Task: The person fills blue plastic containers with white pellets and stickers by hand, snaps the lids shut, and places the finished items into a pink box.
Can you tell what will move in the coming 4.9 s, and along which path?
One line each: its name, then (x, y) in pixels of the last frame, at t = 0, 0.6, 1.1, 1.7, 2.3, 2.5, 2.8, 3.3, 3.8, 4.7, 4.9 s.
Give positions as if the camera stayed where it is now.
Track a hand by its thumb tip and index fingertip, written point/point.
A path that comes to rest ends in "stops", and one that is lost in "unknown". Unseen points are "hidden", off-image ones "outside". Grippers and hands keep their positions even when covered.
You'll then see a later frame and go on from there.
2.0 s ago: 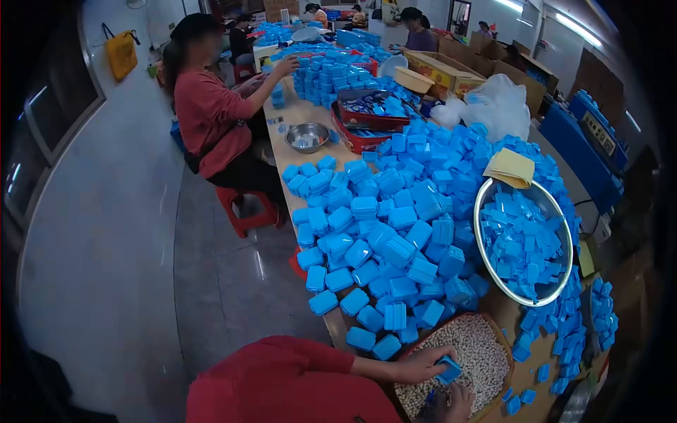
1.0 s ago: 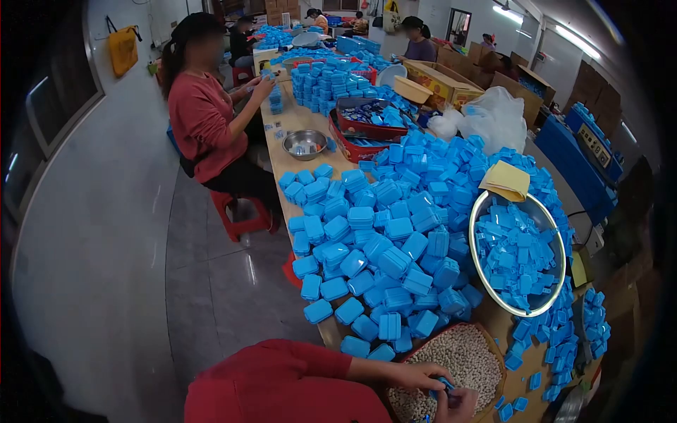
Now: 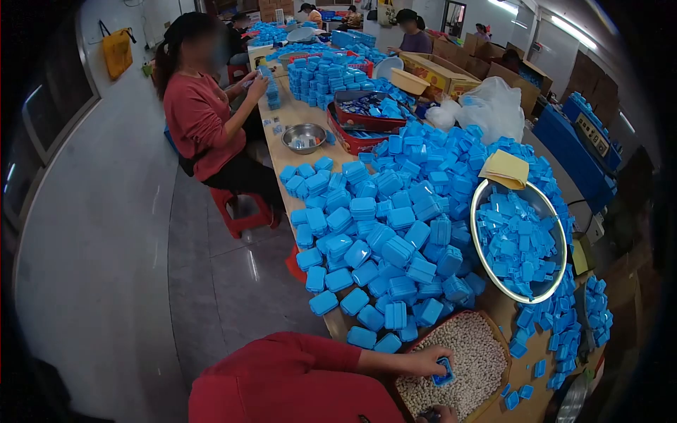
small blue plastic container: (442, 371) (444, 370) (451, 376) (459, 370) (453, 369) (450, 365) (449, 368) (451, 369) (448, 371) (456, 365) (455, 372)
dark blue printed foil packet: (433, 415) (455, 408) (453, 377) (461, 370) (454, 368) (451, 366) (449, 369) (451, 370) (448, 372) (456, 365) (455, 371)
left hand: (442, 374)/(449, 369) (452, 372)/(452, 369) (444, 382)/(459, 373) (454, 373)/(468, 362) (449, 365)/(459, 360) (452, 363)/(460, 358) (449, 365)/(459, 360) (451, 368)/(460, 362) (449, 371)/(456, 367) (445, 379)/(463, 359) (446, 383)/(462, 366)
right hand: (450, 378)/(453, 372) (468, 381)/(471, 375) (463, 377)/(468, 369) (451, 389)/(470, 378) (444, 388)/(462, 378) (480, 420)/(488, 417) (476, 422)/(480, 421) outside (516, 335)/(520, 333) (471, 387)/(480, 382) (463, 392)/(474, 383)

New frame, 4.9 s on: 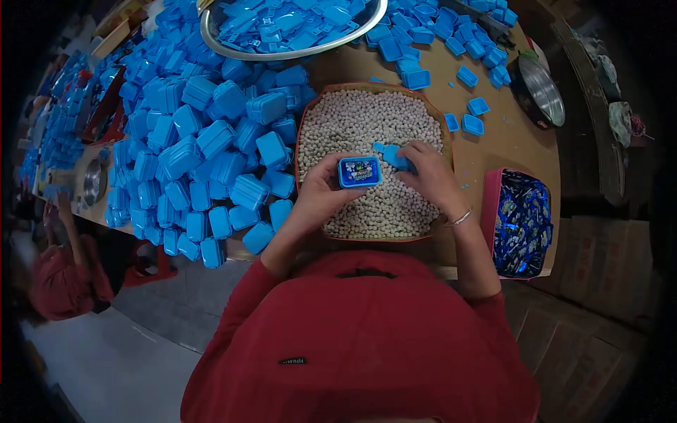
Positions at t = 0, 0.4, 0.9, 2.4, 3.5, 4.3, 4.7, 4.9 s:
small blue plastic container: (360, 172) (364, 178) (364, 184) (362, 180) (356, 170) (360, 177) (354, 179) (346, 179)
blue plastic lid with tabs: (396, 157) (404, 150) (364, 181) (363, 184) (357, 175) (363, 179) (358, 182) (350, 182)
left hand: (365, 192)/(362, 159) (367, 197)/(366, 164) (367, 200)/(367, 168) (357, 191)/(362, 166) (350, 180)/(354, 159) (371, 194)/(367, 157) (364, 186)/(363, 157) (355, 188)/(353, 159)
right hand: (404, 172)/(403, 155) (406, 165)/(409, 149) (377, 200)/(372, 180) (373, 193)/(373, 166) (371, 178)/(368, 151) (369, 197)/(375, 151) (365, 197)/(371, 169) (359, 199)/(361, 170)

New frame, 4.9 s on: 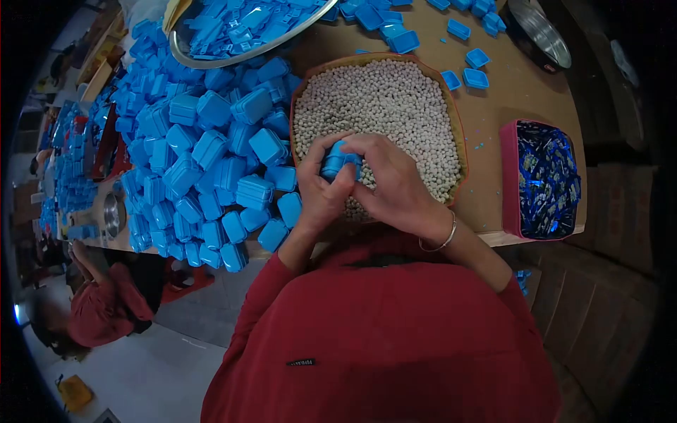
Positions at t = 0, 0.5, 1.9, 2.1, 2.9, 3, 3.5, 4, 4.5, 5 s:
small blue plastic container: (338, 162) (344, 169) (339, 158) (346, 157) (352, 148) (348, 148) (346, 145) (348, 149) (351, 142) (347, 143)
blue plastic lid with tabs: (344, 164) (352, 171) (359, 165) (355, 154) (357, 143) (354, 143) (350, 141) (352, 147) (375, 149) (373, 144)
left hand: (351, 170)/(344, 139) (361, 179)/(343, 141) (350, 179)/(331, 123) (345, 151)/(333, 120) (334, 152)/(336, 119) (343, 155)/(338, 119) (345, 155)/(333, 124) (346, 161)/(335, 126) (338, 158)/(339, 118) (337, 157)/(333, 122)
right hand: (357, 181)/(349, 150) (359, 195)/(356, 149) (363, 195)/(365, 139) (358, 181)/(363, 138) (368, 170)/(358, 145) (367, 172)/(357, 146) (364, 171)/(358, 148) (364, 177)/(360, 153) (373, 173)/(383, 136) (367, 173)/(377, 135)

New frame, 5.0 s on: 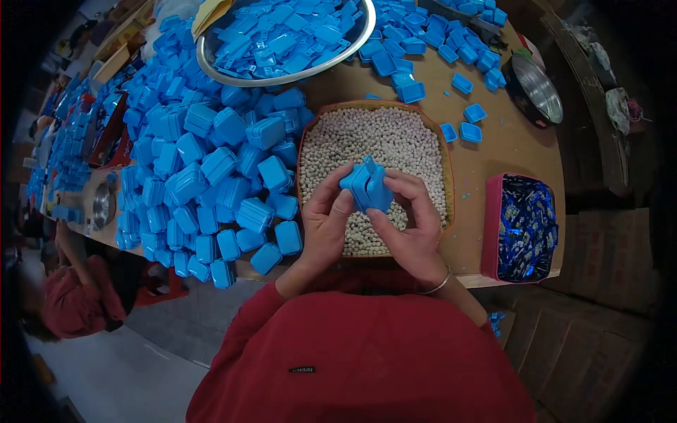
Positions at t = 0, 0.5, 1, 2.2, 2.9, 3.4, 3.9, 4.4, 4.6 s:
small blue plastic container: (357, 185) (347, 192) (369, 217) (354, 193) (357, 187) (366, 199) (360, 215) (362, 201) (364, 203)
dark blue printed foil packet: hidden hidden (369, 218) (355, 192) hidden hidden (361, 213) (363, 200) (364, 202)
blue plastic lid with tabs: (376, 187) (349, 191) (379, 198) (399, 157) (399, 157) (399, 157) (399, 157) (396, 159) (394, 159)
blue plastic lid with tabs: hidden hidden hidden (351, 62) (364, 193) (376, 211) (430, 208) stops
left hand: (346, 196)/(345, 164) (339, 184)/(344, 163) (347, 183)/(373, 186) (352, 190)/(351, 165) (360, 204)/(355, 171) (370, 214)/(367, 181) (350, 204)/(356, 195) (358, 204)/(363, 186) (365, 220)/(367, 187)
right hand: (370, 213)/(385, 182) (364, 217)/(371, 191) (381, 209)/(385, 186) (358, 74)/(358, 56) (377, 201)/(374, 169) (387, 222)/(383, 185) (372, 226)/(368, 195) (412, 167)/(411, 154) (406, 171)/(405, 159)

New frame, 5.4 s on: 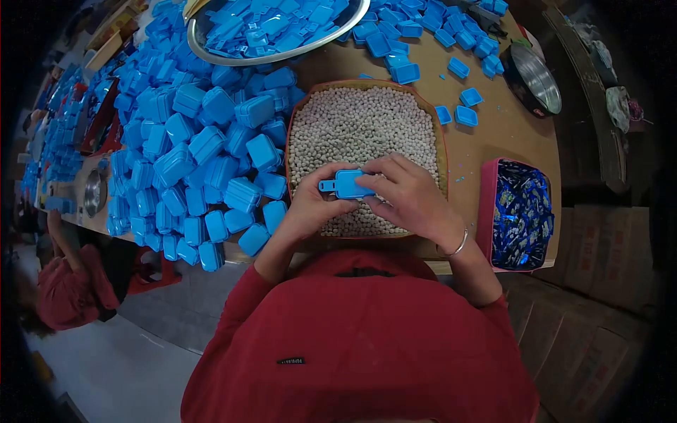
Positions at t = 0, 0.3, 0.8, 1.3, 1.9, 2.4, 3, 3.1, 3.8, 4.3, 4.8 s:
small blue plastic container: (354, 186) (354, 186) (353, 182) (348, 178) (353, 172) (369, 166) (355, 180) (356, 183) (370, 202) (337, 66) (327, 73)
blue plastic lid with tabs: (353, 184) (353, 184) (353, 186) (348, 179) (357, 176) (369, 181) (362, 184) (361, 186) (373, 204) (338, 67) (327, 72)
small blue plastic container: (467, 116) (467, 116) (467, 116) (467, 116) (467, 116) (467, 116) (467, 116) (467, 116) (467, 116) (468, 116) (433, 137)
left hand: (356, 206)/(355, 171) (354, 202)/(354, 170) (348, 195)/(350, 167) (341, 185)/(344, 163) (370, 187)/(364, 155) (363, 195)/(341, 147) (367, 188)/(364, 151) (371, 190)/(366, 155) (384, 207)/(385, 184) (337, 45)/(334, 54) (336, 50)/(323, 53)
right hand: (375, 199)/(366, 182) (373, 200)/(365, 182) (365, 184)/(362, 164) (357, 190)/(356, 161) (353, 189)/(368, 152) (366, 196)/(381, 158) (385, 186)/(384, 178) (386, 188)/(388, 185) (392, 196)/(397, 156) (473, 134)/(474, 126) (440, 145)/(433, 148)

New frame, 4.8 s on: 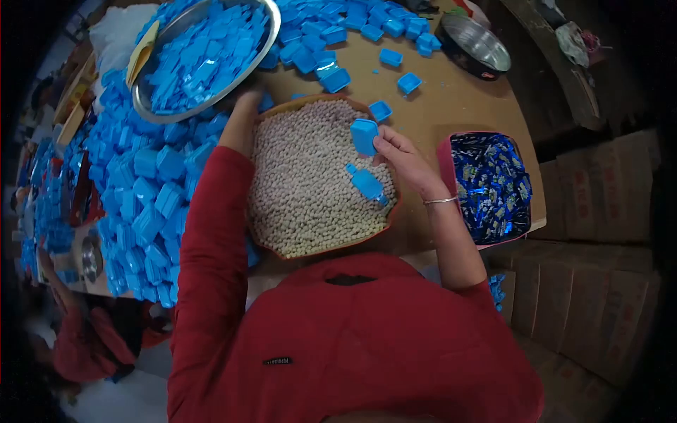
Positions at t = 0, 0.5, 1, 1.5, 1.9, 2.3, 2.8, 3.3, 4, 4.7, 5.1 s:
small blue plastic container: (365, 136) (335, 169) (305, 203) (294, 203) (299, 206) (300, 206) (299, 213) (298, 207) (299, 207) (301, 207) (298, 196)
bunch of empty blue containers: (319, 61) (319, 61) (319, 61) (319, 61) (319, 61) (319, 61) (319, 61) (319, 55) (397, 95) stops
small blue plastic container: hidden hidden hidden hidden hidden hidden hidden hidden (381, 89) (366, 92) (355, 95)
left hand: (265, 79)/(257, 84) (284, 209)/(281, 192) (284, 195)/(297, 181) (280, 196)/(292, 188) (282, 196)/(297, 188) (285, 196)/(299, 189) (306, 209)/(303, 202) (301, 203)/(300, 197) (303, 204)/(303, 199) (304, 207)/(303, 196) (304, 214)/(298, 184)
right hand: (372, 143)/(367, 147) (330, 202)/(319, 192) (316, 216)/(303, 184) (329, 217)/(324, 211) (335, 210)/(333, 201) (320, 203)/(319, 194) (422, 146)/(424, 134) (266, 58)/(267, 43) (378, 67)/(380, 59) (361, 87)/(359, 86) (360, 113)/(360, 103)

